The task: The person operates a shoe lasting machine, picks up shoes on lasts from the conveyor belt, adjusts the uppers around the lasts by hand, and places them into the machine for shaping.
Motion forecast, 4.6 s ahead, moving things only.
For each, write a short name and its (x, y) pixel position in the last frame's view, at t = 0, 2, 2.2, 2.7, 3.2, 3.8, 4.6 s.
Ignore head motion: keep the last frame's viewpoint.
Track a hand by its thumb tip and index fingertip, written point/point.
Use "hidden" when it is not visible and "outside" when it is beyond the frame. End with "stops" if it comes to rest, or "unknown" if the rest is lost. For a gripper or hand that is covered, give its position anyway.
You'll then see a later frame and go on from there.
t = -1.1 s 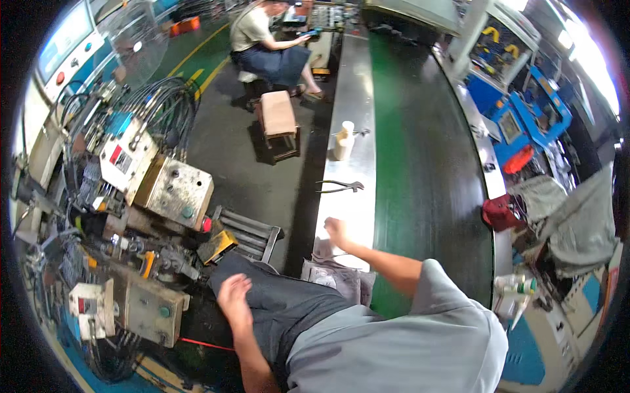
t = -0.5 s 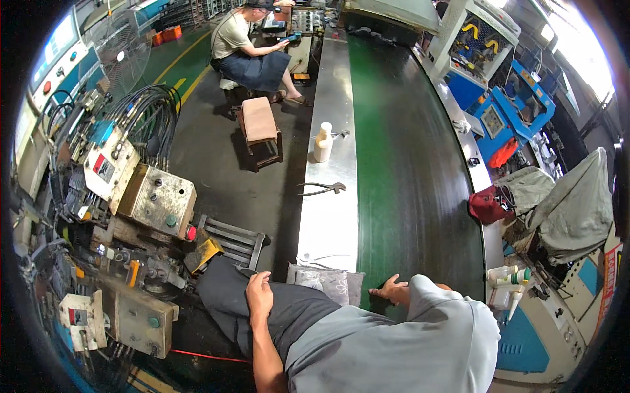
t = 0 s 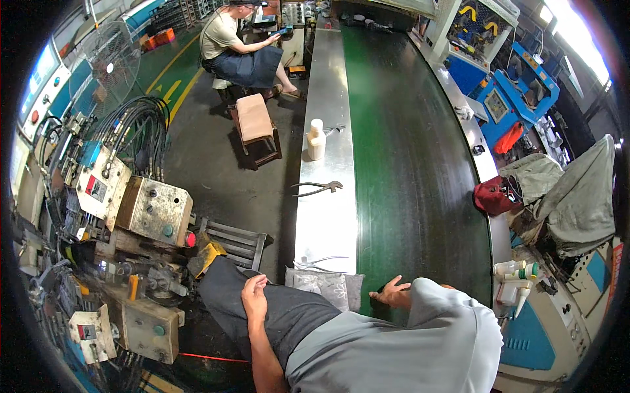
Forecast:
left hand: (259, 286)/(264, 277) (290, 278)/(279, 275) (274, 292)/(270, 289) (127, 299)/(121, 289) (136, 279)/(137, 273) (138, 271)/(142, 269) (150, 269)/(150, 266)
right hand: (368, 294)/(401, 278) (230, 312)/(232, 314) (221, 308)/(222, 305) (341, 304)/(348, 305) (326, 328)/(334, 328) (317, 331)/(328, 329) (312, 327)/(330, 324)

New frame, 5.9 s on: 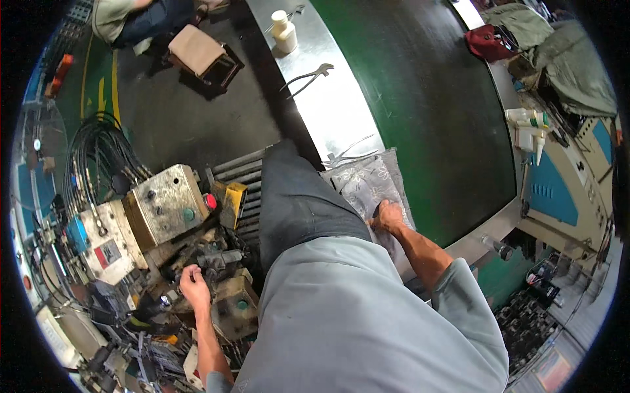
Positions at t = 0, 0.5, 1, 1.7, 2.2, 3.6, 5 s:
left hand: (195, 270)/(194, 268) (197, 268)/(195, 266) (197, 250)/(196, 247) (197, 252)/(196, 250) (199, 253)/(198, 249) (202, 267)/(198, 261) (197, 261)/(192, 254)

